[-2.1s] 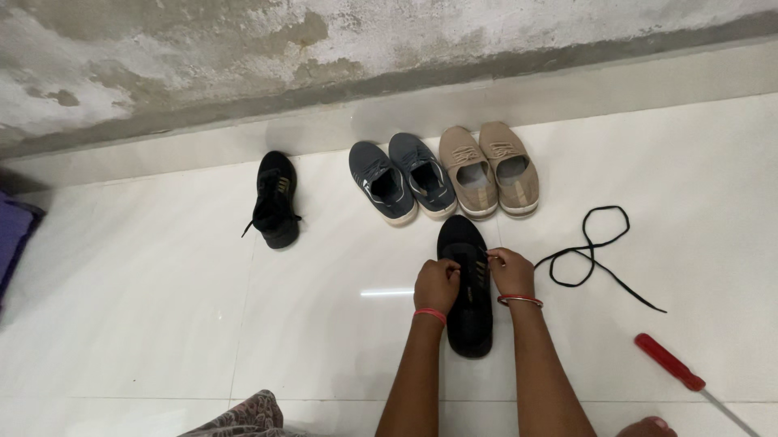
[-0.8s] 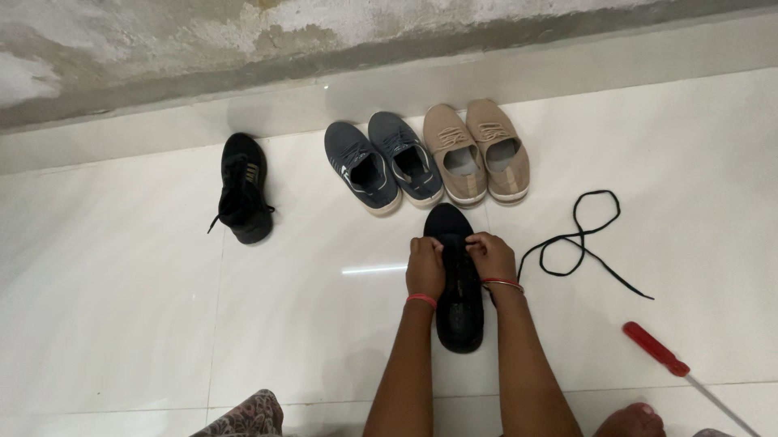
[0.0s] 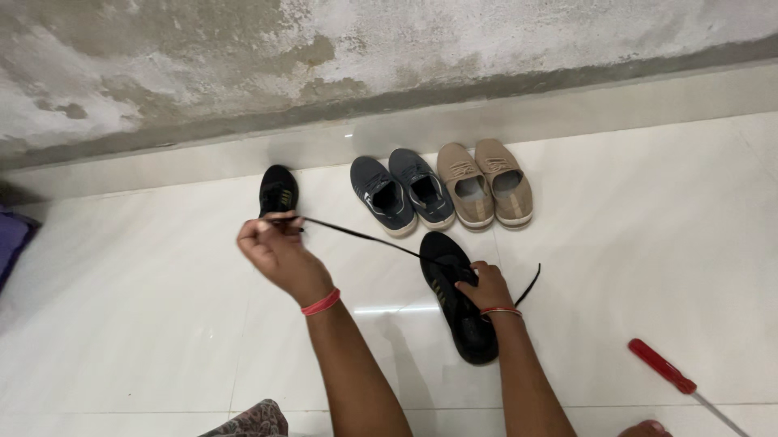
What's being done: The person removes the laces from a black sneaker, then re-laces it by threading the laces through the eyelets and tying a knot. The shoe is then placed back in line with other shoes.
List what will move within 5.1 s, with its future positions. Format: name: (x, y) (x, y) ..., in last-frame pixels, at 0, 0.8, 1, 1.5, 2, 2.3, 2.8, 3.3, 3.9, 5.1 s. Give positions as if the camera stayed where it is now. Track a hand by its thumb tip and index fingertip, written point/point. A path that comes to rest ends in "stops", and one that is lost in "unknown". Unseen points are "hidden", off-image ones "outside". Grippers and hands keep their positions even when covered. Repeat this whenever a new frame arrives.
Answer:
black shoelace: (371, 238) (510, 293) (495, 303) (513, 303) (513, 304) (515, 306) (514, 305) (506, 297) (503, 302) (354, 284)
left hand: (271, 221)/(276, 218) (456, 289)/(437, 260) (452, 298)/(432, 269) (428, 276)/(434, 268) (430, 279)/(438, 268) (438, 283)/(437, 267) (437, 274)/(440, 266) (366, 206)/(370, 206) (427, 281)/(419, 267) (445, 261)/(421, 249)
right hand: (456, 282)/(468, 261) (601, 225)/(593, 222) (493, 237)/(492, 237) (448, 272)/(448, 271) (452, 273)/(449, 274) (449, 278)/(446, 279) (448, 275)/(446, 275) (444, 316)/(453, 262) (455, 294)/(454, 281) (457, 280)/(454, 274)

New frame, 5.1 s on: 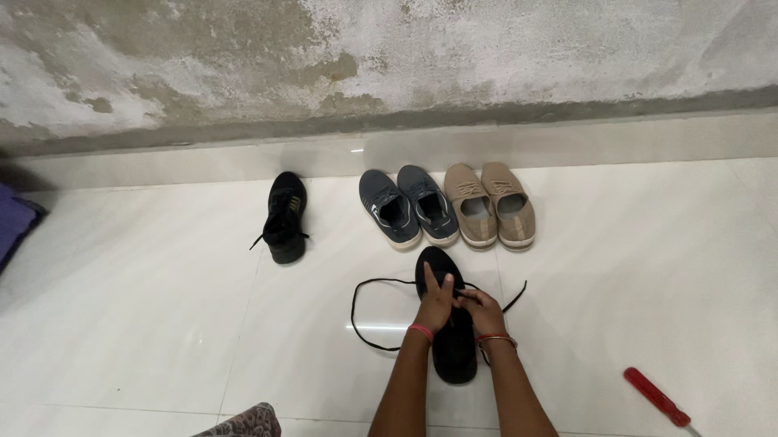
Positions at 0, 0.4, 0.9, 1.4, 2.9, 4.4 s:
black shoelace: (357, 296) (363, 300) (366, 307) (363, 311) (497, 285) (477, 320)
left hand: (451, 278)/(427, 265) (425, 266)/(429, 261) (441, 285)/(444, 285) (446, 292)/(445, 292) (438, 310)/(418, 281) (424, 327)/(430, 293)
right hand: (462, 299)/(459, 293) (447, 298)/(447, 291) (458, 285)/(460, 280) (472, 299)/(470, 289) (646, 267)/(636, 266) (463, 305)/(464, 295)

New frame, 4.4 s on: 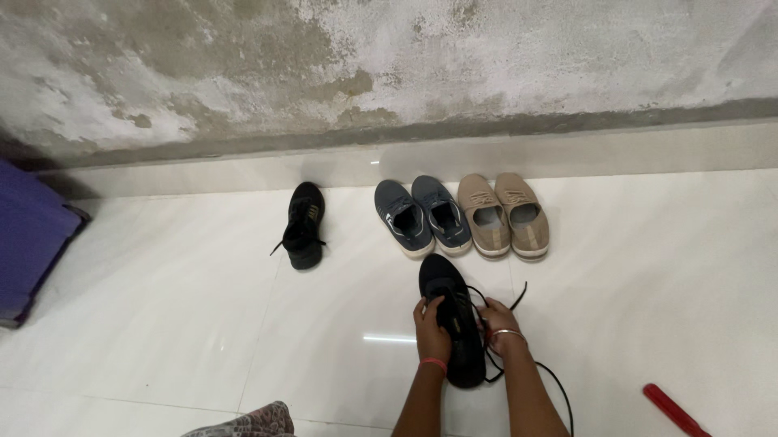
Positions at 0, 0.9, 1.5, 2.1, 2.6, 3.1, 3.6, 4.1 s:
black shoelace: (490, 328) (518, 325) (537, 312) (497, 301) (491, 290) (519, 333) (494, 312) (493, 285)
left hand: (437, 331)/(443, 298) (434, 319)/(437, 295) (437, 293)/(435, 291) (437, 300)/(434, 286) (435, 305)/(441, 289) (448, 302)/(448, 297) (433, 305)/(438, 292) (420, 294)/(415, 277)
right hand: (476, 312)/(476, 303) (539, 289)/(549, 277) (472, 294)/(473, 294) (494, 282)/(493, 283) (489, 283)/(496, 275) (437, 275)/(438, 277) (489, 296)/(489, 298) (516, 281)/(517, 277)

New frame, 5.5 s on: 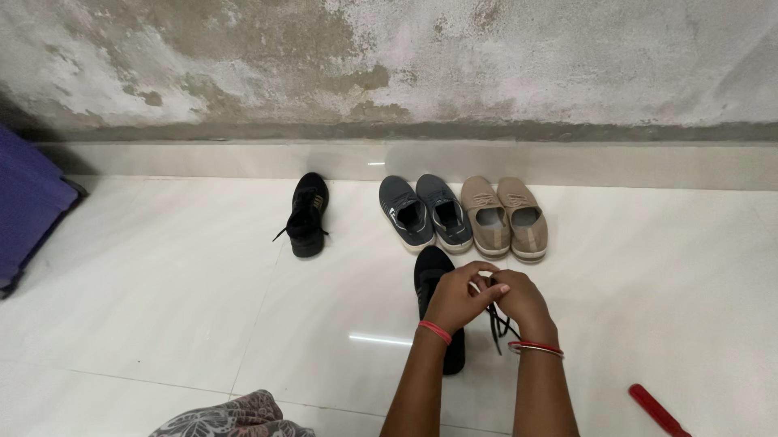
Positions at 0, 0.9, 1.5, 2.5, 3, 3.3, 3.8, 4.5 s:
black sneaker with gold stripes: (438, 303) (438, 303) (441, 308) (438, 307) (439, 305) (446, 311) (452, 315) (459, 315)
black shoelace: (496, 318) (465, 302) (512, 315) (514, 319) (489, 303) (406, 290) (400, 296) (376, 311)
left hand: (507, 290)/(497, 275) (446, 269)/(437, 264) (430, 297)/(422, 291) (401, 281)/(406, 284) (416, 289)/(413, 282) (344, 290)/(352, 286) (335, 269)/(325, 258) (456, 300)/(455, 302)
right hand: (494, 283)/(494, 288) (449, 272)/(446, 261) (442, 297)/(441, 299) (434, 309)/(442, 279) (443, 301)/(450, 292) (460, 301)/(465, 297) (467, 299)/(470, 298) (469, 303)/(468, 304)

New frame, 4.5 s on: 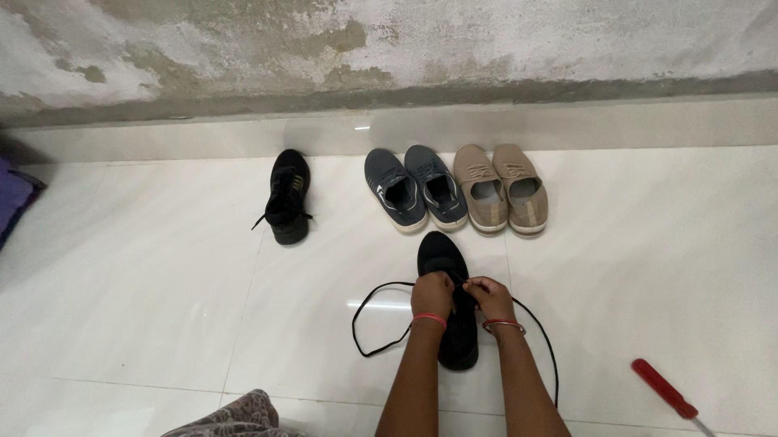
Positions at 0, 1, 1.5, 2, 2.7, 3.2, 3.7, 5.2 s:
black sneaker with gold stripes: (455, 301) (451, 301) (447, 301) (441, 296) (439, 295) (441, 299) (442, 303) (435, 290)
black shoelace: (366, 300) (508, 280) (522, 313) (496, 294) (487, 288) (480, 281) (481, 286) (484, 301)
left hand: (451, 285)/(450, 287) (434, 291)/(424, 266) (433, 297)/(414, 267) (418, 296)/(428, 275) (422, 301)/(437, 285) (422, 302)/(436, 285) (451, 256)/(449, 245) (420, 285)/(421, 277)
right hand: (465, 285)/(464, 285) (598, 277)/(593, 275) (467, 289)/(468, 289) (511, 324)/(515, 333) (490, 280)/(494, 280) (496, 282)/(505, 270) (486, 246)/(478, 259) (434, 281)/(436, 279)

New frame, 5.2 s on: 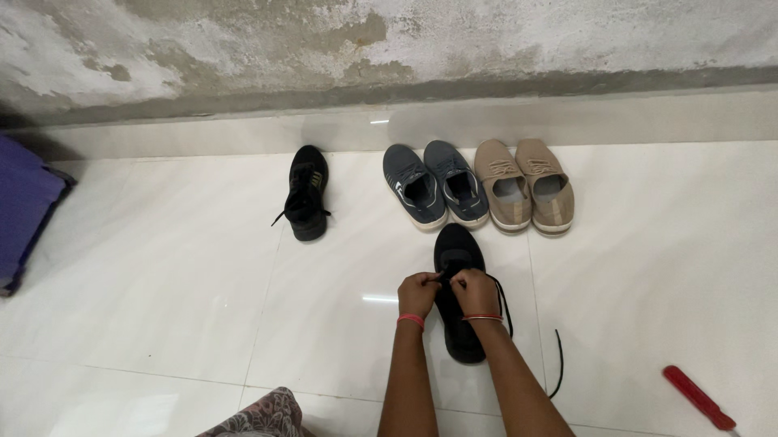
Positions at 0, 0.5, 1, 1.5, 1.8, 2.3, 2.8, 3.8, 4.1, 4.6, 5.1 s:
black sneaker with gold stripes: (453, 294) (454, 302) (460, 300) (455, 306) (458, 304) (466, 303) stops
black shoelace: (504, 306) (505, 308) (418, 303) (419, 285) (382, 286) (405, 304) (405, 307) (481, 296) (503, 281) (497, 301) (506, 299)
left hand: (438, 288)/(439, 279) (431, 281)/(433, 281) (378, 260)/(378, 254) (400, 279)/(406, 280) (433, 265)/(427, 273) (465, 291)/(464, 293) (467, 291)/(465, 291) (467, 293)/(465, 287) (462, 303)/(463, 283) (463, 300)/(448, 270) (455, 303)/(449, 275)
right hand: (453, 284)/(455, 282) (450, 293)/(450, 278) (466, 291)/(474, 286) (470, 289)/(474, 288) (473, 290)/(473, 290) (484, 286)/(480, 289) (482, 287)/(480, 290) (481, 295)/(477, 292) (578, 261)/(574, 259) (505, 297)/(501, 294) (518, 272)/(513, 274)

